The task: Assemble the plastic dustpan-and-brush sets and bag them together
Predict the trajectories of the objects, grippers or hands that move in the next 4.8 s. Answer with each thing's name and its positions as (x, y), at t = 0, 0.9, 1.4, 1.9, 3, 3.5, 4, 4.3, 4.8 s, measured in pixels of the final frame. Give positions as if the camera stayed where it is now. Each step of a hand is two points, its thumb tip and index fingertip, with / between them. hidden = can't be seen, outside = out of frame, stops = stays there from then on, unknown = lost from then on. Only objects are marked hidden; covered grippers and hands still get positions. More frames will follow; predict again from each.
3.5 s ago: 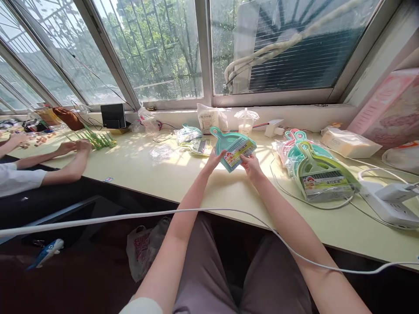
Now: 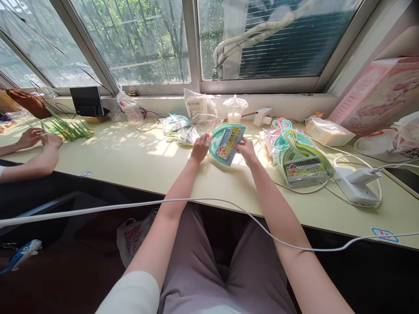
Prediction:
teal dustpan-and-brush set: (226, 143) (229, 136) (236, 133) (231, 133) (232, 131) (228, 131) (220, 135) (226, 141) (234, 128)
clear plastic bag: (205, 127) (220, 114) (235, 122) (231, 129) (232, 127) (228, 129) (221, 133) (226, 139) (235, 126)
left hand: (204, 143)/(211, 136) (204, 129)/(200, 127) (225, 139)/(230, 138) (229, 144)/(227, 139) (231, 144)/(227, 139) (224, 143)/(223, 140) unknown
right hand: (231, 144)/(234, 139) (235, 141)/(239, 138) (239, 139)/(244, 137) (234, 141)/(239, 137) (238, 136)/(242, 134) (236, 132)/(238, 137) (241, 139)/(238, 139) (240, 136)/(242, 138) (247, 137)/(248, 136)

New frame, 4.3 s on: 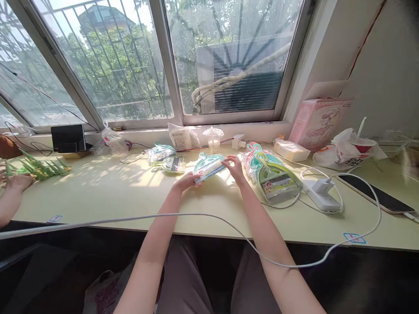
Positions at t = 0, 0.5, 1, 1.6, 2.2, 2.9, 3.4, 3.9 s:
teal dustpan-and-brush set: (209, 167) (215, 155) (208, 155) (252, 165) (279, 177) (280, 185) stops
clear plastic bag: (209, 165) (215, 153) (207, 153) (252, 163) (278, 175) (278, 182) stops
lime green dustpan: (172, 165) (172, 165) (172, 165) (172, 165) (172, 165) (171, 168) (194, 164) (194, 162)
lime green hand brush: (174, 164) (174, 164) (174, 164) (174, 164) (174, 164) (174, 166) (194, 166) (195, 163)
yellow printed label card: (181, 166) (181, 166) (181, 166) (181, 166) (181, 166) (181, 168) (193, 176) (199, 173)
left hand: (203, 176)/(202, 176) (211, 176)/(207, 158) (198, 165)/(190, 154) (199, 163)/(207, 168) (173, 171)/(158, 172) (171, 170)/(157, 167) (184, 164)/(185, 160) (178, 161)/(183, 159)
right hand: (221, 162)/(223, 163) (227, 163)/(228, 161) (219, 165)/(220, 161) (262, 169)/(265, 160) (286, 178)/(293, 172) (230, 198)/(219, 196) (194, 176)/(192, 174) (203, 169)/(206, 171)

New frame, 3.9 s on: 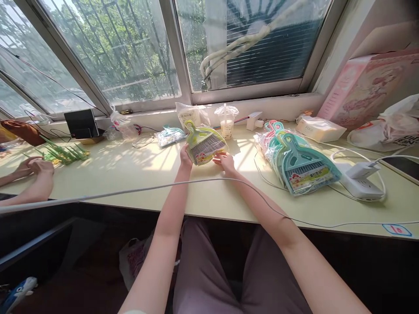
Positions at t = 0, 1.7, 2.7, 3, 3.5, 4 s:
lime green dustpan: (205, 144) (206, 141) (177, 136) (196, 169) (198, 173) (199, 150)
lime green hand brush: (206, 145) (208, 144) (237, 142) (229, 167) (229, 165) (217, 153)
yellow printed label card: (210, 155) (228, 160) hidden hidden hidden hidden
left hand: (189, 144)/(193, 141) (192, 138)/(194, 136) (167, 141)/(171, 140) (189, 153)/(186, 155) (194, 147)/(193, 152) (195, 142)/(196, 139)
right hand: (215, 152)/(218, 153) (222, 154)/(229, 144) (238, 134)/(240, 134) (228, 155)/(231, 157) (235, 155)/(236, 156) (220, 141)/(224, 141)

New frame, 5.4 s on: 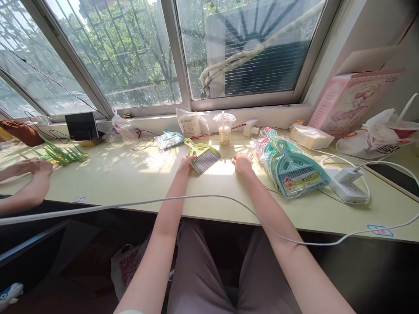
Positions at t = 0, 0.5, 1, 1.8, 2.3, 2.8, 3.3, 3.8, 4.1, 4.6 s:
lime green dustpan: (202, 156) (204, 154) (206, 149) (214, 149) (214, 150) (218, 150) (215, 154) (214, 153) (214, 151) (218, 147)
lime green hand brush: (204, 159) (206, 157) (209, 153) (217, 150) (216, 151) (220, 151) (218, 155) (216, 154) (216, 152) (219, 148)
clear plastic bag: (154, 162) (154, 162) (154, 162) (154, 162) (154, 162) (154, 162) (183, 156) (186, 143) (199, 130) (214, 133)
left hand: (199, 155)/(194, 151) (201, 154)/(196, 151) (205, 150)/(200, 147) (215, 158)/(208, 145) (213, 152)/(207, 144) (179, 156)/(175, 155) (186, 162)/(190, 159) (189, 149)/(192, 148) (207, 152)/(209, 151) (209, 147)/(211, 146)
right hand: (234, 161)/(232, 162) (225, 149)/(226, 150) (223, 144)/(221, 147) (219, 154)/(226, 152) (219, 154)/(222, 154) (222, 155)/(225, 153) (220, 157)/(222, 155) (218, 155)/(221, 153) (217, 152)/(220, 152) (223, 151)/(225, 150)

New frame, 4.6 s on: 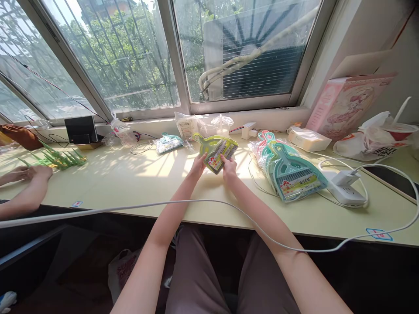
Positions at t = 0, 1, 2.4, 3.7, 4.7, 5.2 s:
lime green dustpan: (216, 151) (213, 151) (212, 152) (240, 165) stops
lime green hand brush: (217, 152) (213, 152) (212, 153) (240, 165) stops
yellow printed label card: (222, 156) (215, 157) (213, 159) (241, 170) stops
clear plastic bag: (211, 138) (212, 148) (212, 150) (240, 163) stops
teal dustpan set in clear wrapper: (169, 143) (169, 143) (169, 143) (169, 143) (167, 146) (192, 172)
left hand: (207, 151)/(209, 150) (210, 159)/(210, 156) (202, 162)/(198, 148) (181, 158)/(185, 157) (173, 151)/(174, 152) (204, 186)/(204, 184)

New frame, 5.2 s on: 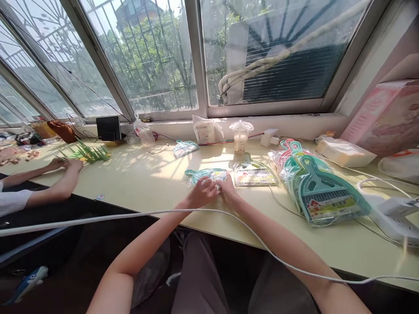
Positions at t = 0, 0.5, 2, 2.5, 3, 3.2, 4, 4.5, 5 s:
teal dustpan set in clear wrapper: (207, 177) (234, 149) (210, 151) (220, 154) (220, 153) (223, 153) (225, 153) stops
left hand: (219, 193)/(218, 191) (224, 149)/(224, 144) (201, 152)/(196, 147) (208, 154)/(205, 149) (206, 151)/(205, 147) (210, 151)/(207, 147) (212, 152)/(209, 148) stops
right hand: (214, 176)/(221, 166) (244, 155)/(257, 147) (229, 168)/(215, 162) (223, 172)/(218, 168) (229, 161)/(229, 168) (233, 160)/(233, 166) (234, 159)/(236, 163) stops

